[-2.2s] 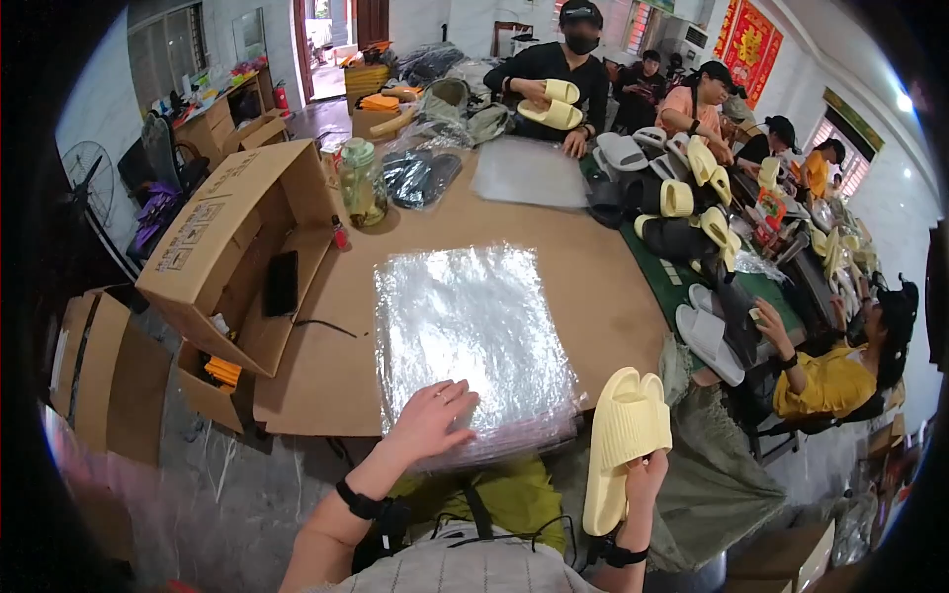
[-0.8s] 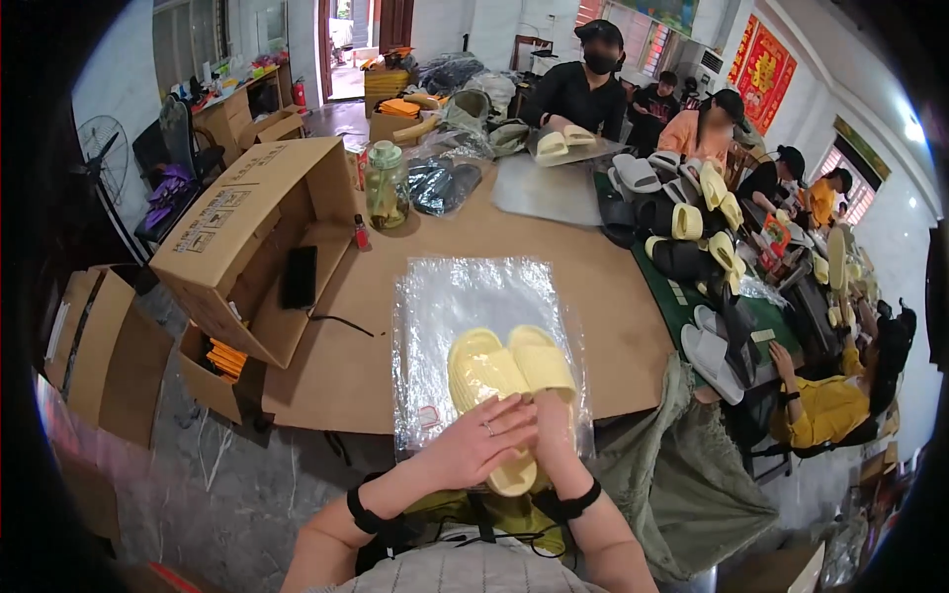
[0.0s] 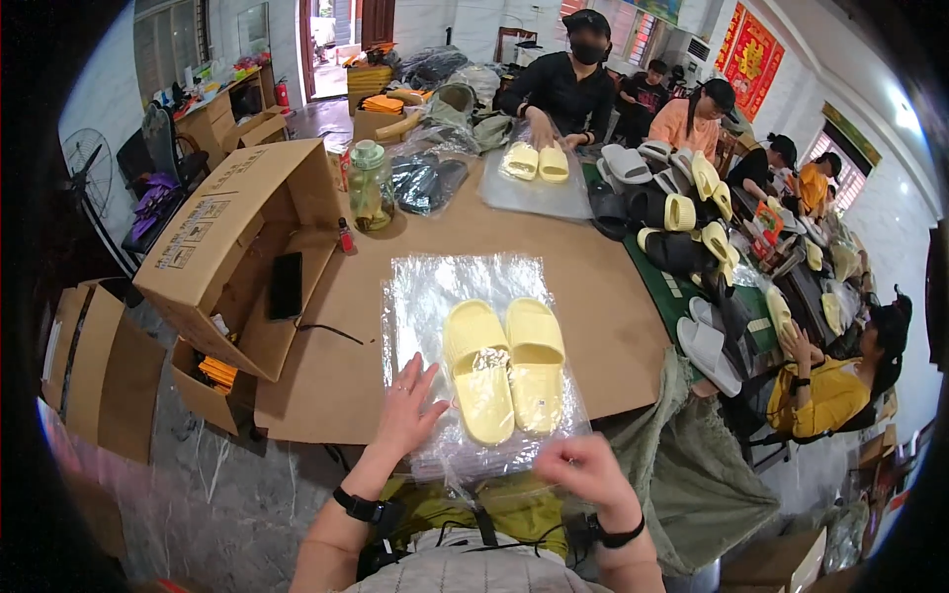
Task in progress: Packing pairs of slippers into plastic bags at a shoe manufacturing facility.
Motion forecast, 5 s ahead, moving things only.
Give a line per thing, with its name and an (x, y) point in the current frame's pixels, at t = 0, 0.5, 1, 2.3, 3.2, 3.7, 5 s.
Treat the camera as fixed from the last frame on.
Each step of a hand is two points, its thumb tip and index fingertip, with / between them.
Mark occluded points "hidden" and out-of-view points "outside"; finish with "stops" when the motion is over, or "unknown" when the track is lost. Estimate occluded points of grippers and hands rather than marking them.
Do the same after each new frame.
pair of light grey slippers: (707, 347) (707, 347) (707, 347) (707, 347) (609, 320) (602, 318) (558, 297)
pair of black slippers: (733, 320) (733, 320) (733, 320) (733, 320) (733, 320) (730, 339) (668, 334)
right hand: (537, 468)/(531, 462) (499, 366)/(519, 367) (498, 364)/(512, 365) (677, 460)/(683, 460) (567, 320)/(575, 313) (680, 342)/(694, 333) (550, 309)/(569, 297)

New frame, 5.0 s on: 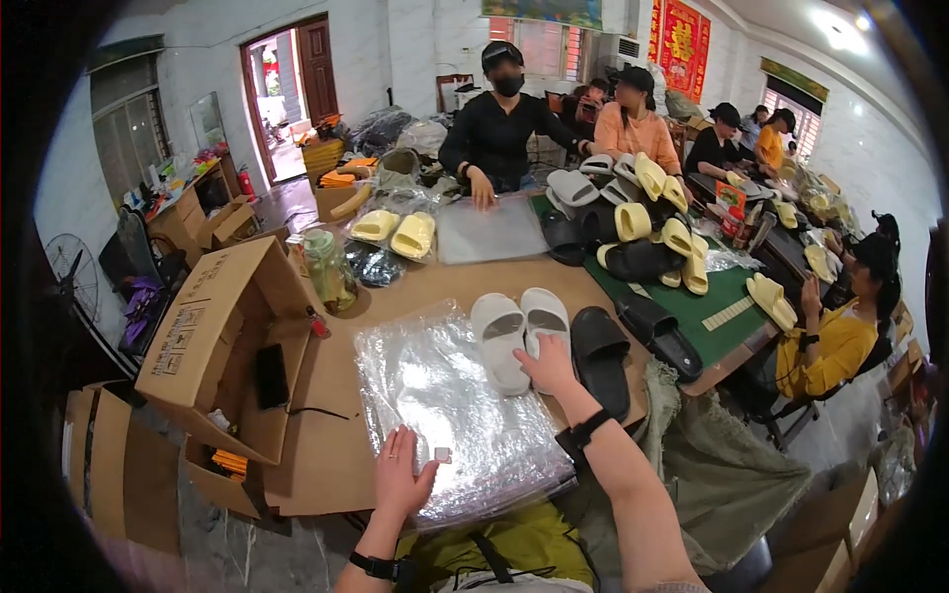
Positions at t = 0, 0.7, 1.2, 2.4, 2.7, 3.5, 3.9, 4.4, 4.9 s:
pair of light grey slippers: (522, 338) (574, 314) (567, 464) (544, 493) (541, 488) (475, 405) stops
clear plastic bag: (457, 412) (457, 412) (456, 413) (456, 407) (454, 410) (461, 417) (476, 423) (472, 420) (468, 413)
left hand: (434, 464)/(410, 434) (448, 474)/(419, 435) (460, 496)/(429, 437) (478, 471)/(466, 441) (477, 478)/(485, 460) (481, 515)/(495, 496) (418, 480)/(409, 479) (428, 503)/(426, 506) (413, 486)/(414, 479)
right hand: (516, 352)/(534, 335) (584, 322)/(586, 322) (584, 478)/(585, 465) (553, 511)/(562, 499) (549, 497)/(557, 487) (474, 422)/(484, 398) (556, 525)/(552, 521) (583, 455)/(580, 458) (587, 430)/(584, 427)

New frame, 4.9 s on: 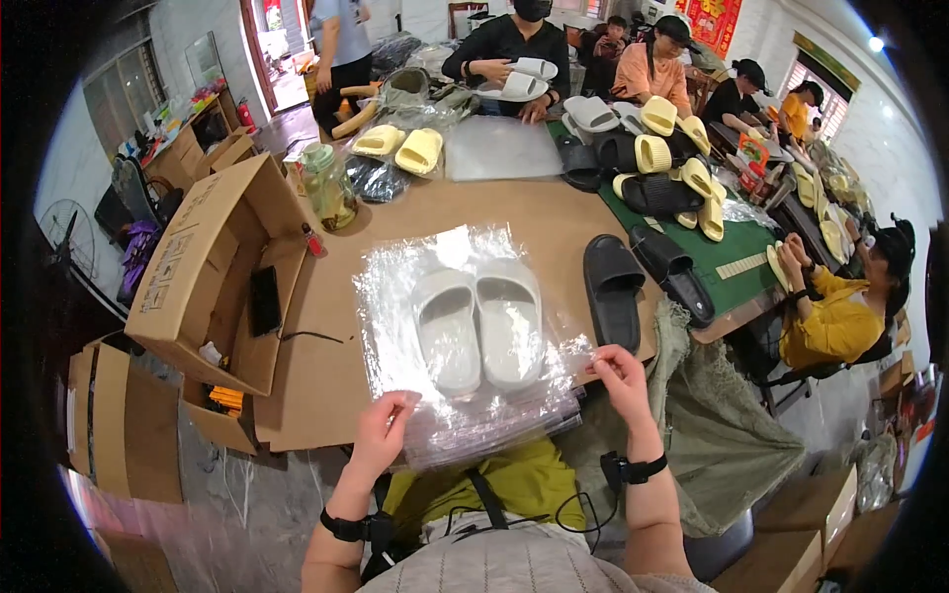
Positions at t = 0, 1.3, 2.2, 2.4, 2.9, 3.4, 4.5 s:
pair of light grey slippers: (477, 326) (472, 322) (472, 322) (473, 319) (469, 320) (478, 321) (712, 431)
clear plastic bag: (472, 335) (466, 318) (465, 329) (467, 326) (462, 326) (469, 326) (715, 428)
left hand: (409, 413)/(411, 405) (455, 413)/(440, 368) (467, 411)/(449, 365) (470, 412)/(448, 365) (459, 404)/(423, 355) (461, 416)/(416, 357) (458, 408)/(420, 357)

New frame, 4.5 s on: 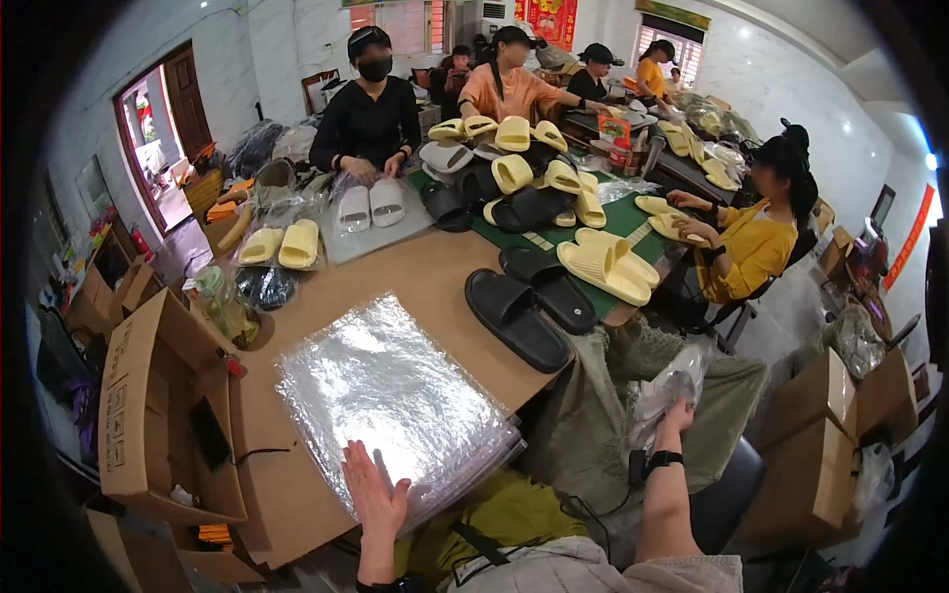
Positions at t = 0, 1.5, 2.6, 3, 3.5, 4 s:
pair of black slippers: (531, 305) (503, 345) (490, 496) (475, 468) (382, 424) (383, 398)
clear plastic bag: (394, 408) (394, 408) (379, 408) stops
left hand: (410, 477)/(359, 444) (415, 482)/(391, 440) (388, 442)/(386, 432) (420, 452)/(416, 437) (400, 468)/(398, 447) (410, 481)/(411, 460)
right hand: (678, 399)/(676, 400) (510, 341)/(524, 336) (533, 484)/(530, 475) (492, 469)/(510, 459) (402, 428)/(413, 422) (391, 406)/(407, 401)

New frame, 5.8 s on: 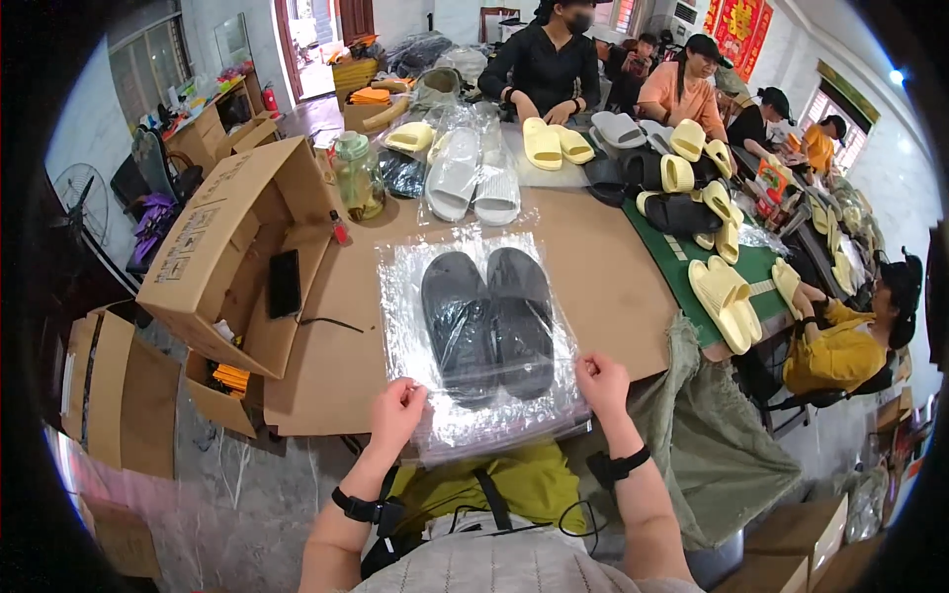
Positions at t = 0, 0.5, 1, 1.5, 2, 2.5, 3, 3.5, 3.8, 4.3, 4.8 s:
pair of black slippers: (488, 323) (488, 323) (488, 323) (488, 323) (488, 318) (482, 315) (484, 305) (501, 334) (561, 372) (718, 449) hidden
clear plastic bag: (480, 335) (484, 337) (484, 334) (486, 333) (484, 330) (480, 321) (480, 313) (497, 335) (560, 378) (722, 445) hidden
left hand: (421, 391)/(418, 388) (476, 417)/(479, 378) (474, 415)/(478, 379) unknown
right hand: (584, 362)/(585, 362) (566, 370)/(580, 348) (510, 416)/(514, 373) (571, 387)/(576, 361) (497, 342)/(510, 328) (480, 313)/(493, 312) (472, 304)/(488, 304) (498, 331)/(509, 335) (561, 373)/(573, 378) (729, 449)/(721, 449) (700, 412)/(708, 410)

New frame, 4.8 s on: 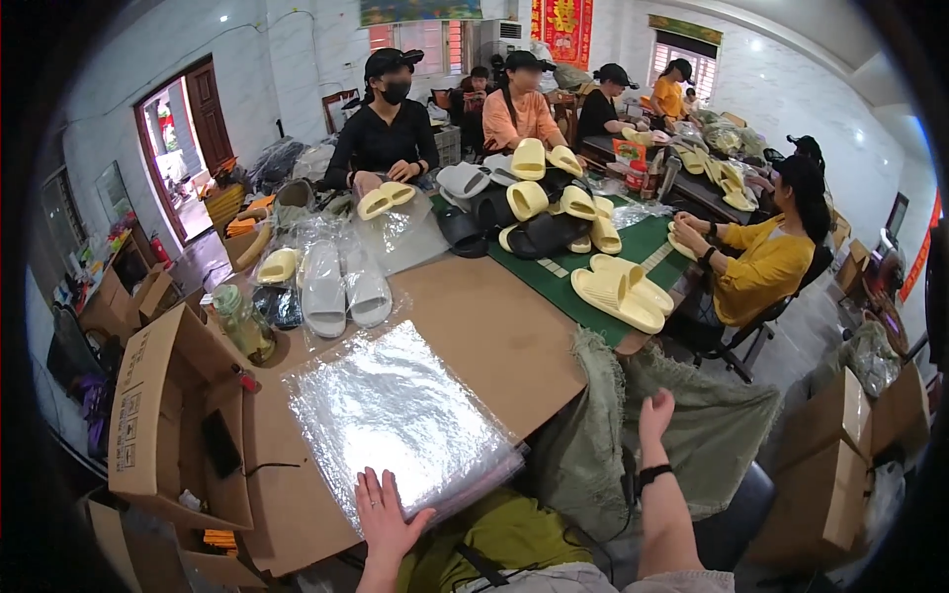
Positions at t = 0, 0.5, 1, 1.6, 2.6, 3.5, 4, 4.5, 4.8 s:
pair of yellow slippers: (621, 292) (620, 294) (506, 336) (524, 348) (514, 350) (519, 355) (513, 374) (564, 388) (550, 417)
left hand: (434, 511)/(385, 473) (437, 508)/(389, 470) (437, 508)/(389, 471) (440, 507)/(391, 470) (441, 507)/(392, 470) (442, 507)/(392, 470) (440, 504)/(390, 468) (442, 508)/(390, 471) (415, 499)/(401, 469)
right hand: (652, 399)/(660, 393) (593, 324)/(611, 303) (483, 361)/(490, 357) (509, 352)/(525, 330) (480, 287)/(486, 237) (517, 366)/(535, 350) (505, 368)/(531, 368) (578, 389)/(587, 384) (559, 414)/(563, 397)

